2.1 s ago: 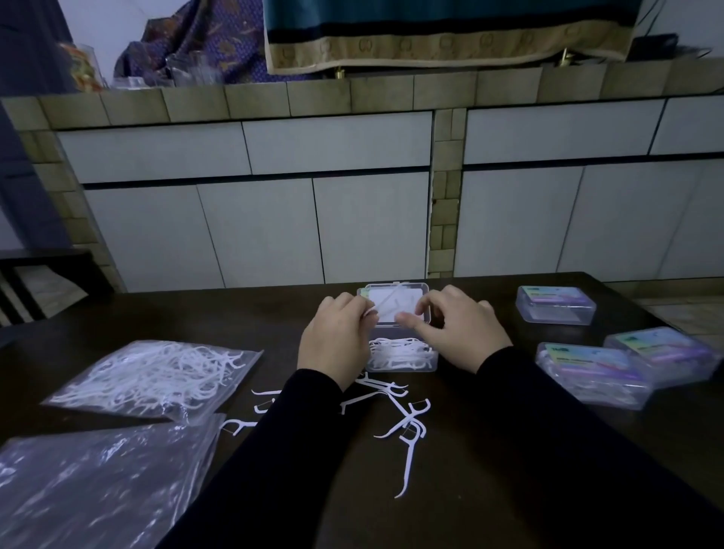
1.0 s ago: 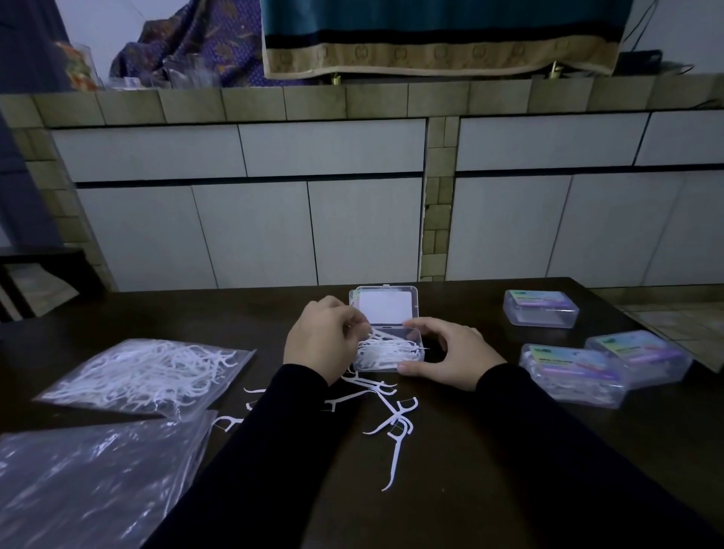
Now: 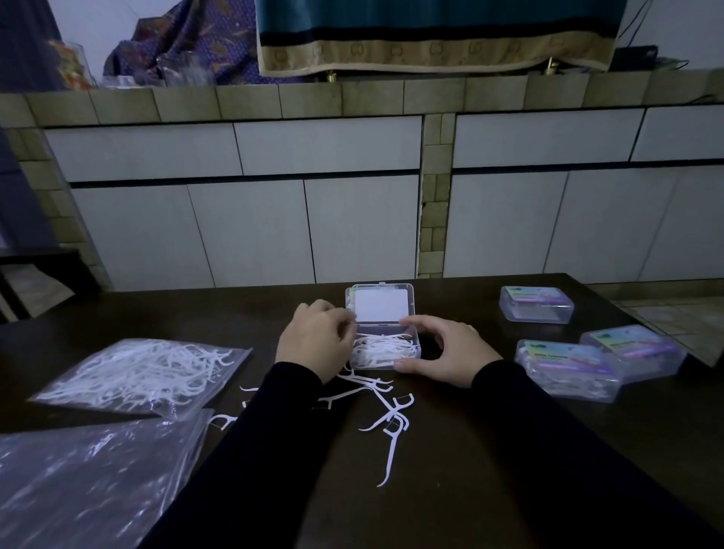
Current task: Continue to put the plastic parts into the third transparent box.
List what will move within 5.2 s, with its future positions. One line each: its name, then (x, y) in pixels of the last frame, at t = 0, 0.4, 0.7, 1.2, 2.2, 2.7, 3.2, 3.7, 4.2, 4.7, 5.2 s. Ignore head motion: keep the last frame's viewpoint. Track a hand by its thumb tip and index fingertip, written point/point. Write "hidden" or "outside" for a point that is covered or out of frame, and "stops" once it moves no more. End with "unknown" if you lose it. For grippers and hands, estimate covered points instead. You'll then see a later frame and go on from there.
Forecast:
bunch of white floss picks: (386, 410) (386, 410) (386, 410) (386, 410) (386, 410) (386, 410) (379, 407) (349, 398) (345, 395) (352, 394) (355, 387)
small bunch of white floss picks: (235, 409) (235, 409) (235, 409) (235, 409) (235, 409) (235, 409) (263, 411) (291, 405) (295, 403) (310, 386) (311, 382)
left hand: (350, 317)/(355, 314) (355, 320)/(360, 324) (397, 338)/(408, 335) (369, 332)/(382, 331) (365, 355)/(373, 354) (366, 349)/(379, 346) (272, 404)/(279, 370) (287, 401)/(302, 389) (290, 388)/(300, 383) (308, 370)/(313, 367) (304, 370)/(301, 357)
right hand: (391, 359)/(400, 313) (390, 361)/(399, 315) (396, 357)/(400, 315) (391, 362)/(400, 315) (391, 356)/(405, 304) (394, 356)/(409, 305) (373, 418)/(375, 379) (353, 417)/(373, 410) (349, 401)/(357, 387) (351, 391)/(359, 379) (376, 383)/(380, 366)

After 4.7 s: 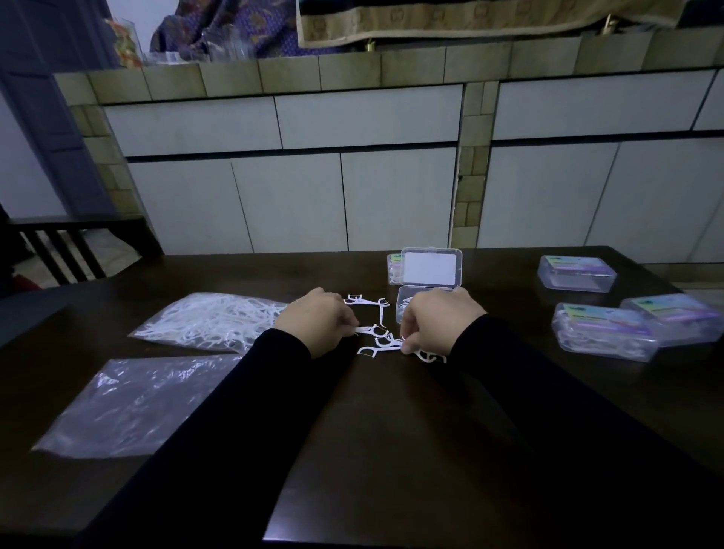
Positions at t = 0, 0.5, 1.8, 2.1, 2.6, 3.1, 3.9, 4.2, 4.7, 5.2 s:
bunch of white floss picks: (396, 345) (399, 340) (426, 298) (424, 302) (427, 305) hidden hidden hidden hidden hidden
small bunch of white floss picks: (365, 331) (365, 327) (400, 262) (407, 254) (398, 253) (448, 274) (425, 300) (433, 301) (447, 302) hidden
left hand: (357, 323)/(360, 321) (353, 323)/(349, 313) (392, 269)/(392, 264) (396, 260)/(399, 263) (385, 262)/(390, 261) (433, 274)/(433, 272) (414, 296)/(412, 294) (426, 291)/(422, 284) (445, 292)/(444, 298) (407, 292)/(407, 293)
right hand: (397, 341)/(403, 333) (419, 335)/(421, 323) (432, 280)/(439, 279) (425, 287)/(432, 286) (422, 269)/(419, 268) (434, 319)/(447, 276) stops

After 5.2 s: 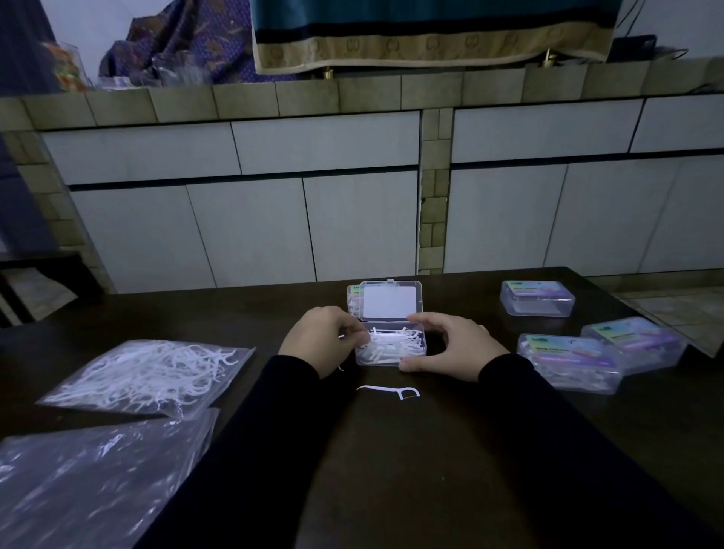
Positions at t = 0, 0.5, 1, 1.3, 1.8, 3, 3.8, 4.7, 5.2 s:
single white floss pick: (390, 391) (390, 391) (390, 391) (390, 391) (374, 387) (384, 339) hidden hidden hidden
small cluster of white floss picks: hidden hidden hidden hidden (332, 342) (347, 314) (395, 336) (394, 340) hidden
left hand: (366, 329)/(366, 330) (376, 336)/(391, 334) (372, 339)/(386, 339) (365, 333)/(380, 335) (352, 344)/(325, 319) (330, 316)/(332, 310) (390, 321)/(387, 318) (380, 321)/(383, 329) (403, 344)/(410, 332)
right hand: (394, 358)/(409, 308) (395, 358)/(408, 308) (395, 358)/(408, 309) (394, 362)/(408, 310) (363, 379)/(372, 373) (380, 323)/(386, 326) (394, 358)/(407, 310) (393, 357)/(407, 309) (399, 351)/(406, 311)

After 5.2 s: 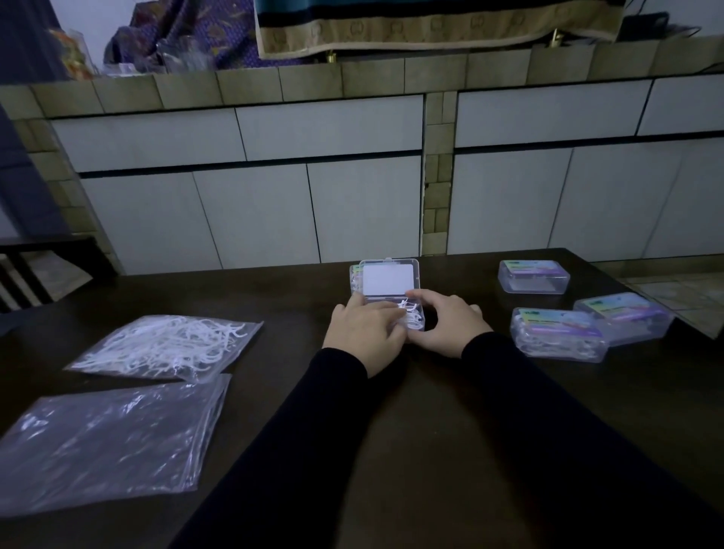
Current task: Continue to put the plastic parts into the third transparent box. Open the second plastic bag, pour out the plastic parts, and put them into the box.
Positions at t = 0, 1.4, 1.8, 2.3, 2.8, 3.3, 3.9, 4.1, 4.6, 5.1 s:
clear zip bag of floss picks: (167, 346) (136, 343) (160, 334) (185, 325) (178, 326) (232, 306) (248, 302) (238, 298) (249, 312) (253, 326)
heap of white floss picks: (167, 345) (167, 345) (175, 342) (206, 336) (201, 336) (277, 326) (292, 326) (275, 311) (283, 323) (281, 331)
left hand: (402, 316)/(409, 306) (233, 339)/(225, 346) (242, 311)/(243, 327) (265, 293)/(269, 314) (262, 298)/(261, 318) (247, 272)/(243, 292) (269, 284)/(257, 304) (223, 265)/(218, 284) (230, 277)/(233, 294) (202, 313)/(196, 328)
right hand: (399, 325)/(406, 288) (243, 318)/(253, 343) (248, 294)/(246, 312) (272, 287)/(260, 305) (269, 287)/(260, 304) (277, 267)/(271, 285) (271, 284)/(264, 304) (292, 277)/(293, 305) (319, 302)/(322, 307) (280, 299)/(302, 327)

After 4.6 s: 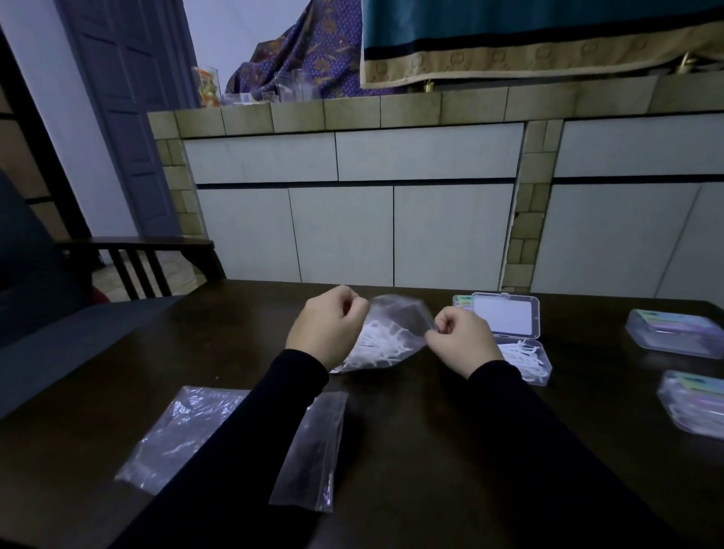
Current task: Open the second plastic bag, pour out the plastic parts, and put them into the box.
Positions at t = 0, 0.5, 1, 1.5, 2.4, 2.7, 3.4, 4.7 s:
clear zip bag of floss picks: (379, 336) (371, 348) (374, 344) (343, 331) (339, 325) (335, 326) (318, 330) (321, 337)
heap of white floss picks: (376, 344) (368, 351) (364, 347) (335, 331) (333, 326) (332, 327) (323, 335) (323, 340)
left hand: (358, 298)/(359, 315) (316, 327)/(306, 340) (311, 315)/(308, 329) (277, 272)/(278, 279) (279, 266)/(278, 279) (271, 261)/(269, 255) (275, 309)/(279, 276) (269, 317)/(278, 274)
right hand: (431, 331)/(436, 337) (396, 324)/(416, 355) (433, 311)/(429, 317) (410, 319)/(404, 332) (409, 318)/(403, 329) (394, 323)/(390, 340) (351, 340)/(346, 317) (338, 350)/(357, 334)

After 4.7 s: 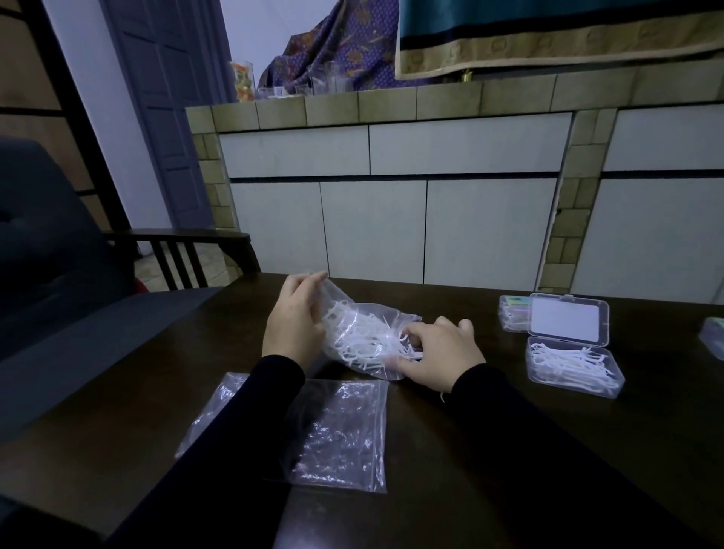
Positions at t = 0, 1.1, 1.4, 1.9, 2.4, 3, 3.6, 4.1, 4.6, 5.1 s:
clear zip bag of floss picks: (364, 335) (361, 337) (359, 336) (357, 336) (354, 337) (355, 336) (358, 335) (353, 337) stops
heap of white floss picks: (368, 338) (372, 344) (376, 345) (374, 344) (375, 348) (384, 347) (402, 351) (488, 360) (411, 350) (487, 361)
left hand: (312, 312)/(323, 270) (305, 314)/(316, 269) (302, 314)/(315, 269) (300, 316)/(313, 268) (303, 317)/(315, 268) (302, 318)/(313, 268) (302, 309)/(313, 265) (301, 309)/(312, 262) (294, 307)/(300, 261) (299, 308)/(310, 260)
right hand: (383, 350)/(400, 333) (405, 342)/(405, 331) (407, 340)/(403, 320) (400, 338)/(398, 326) (375, 357)/(386, 332) (390, 349)/(393, 323) (408, 342)/(409, 322) (375, 348)/(377, 326) (419, 335)/(409, 316) (366, 350)/(379, 345)

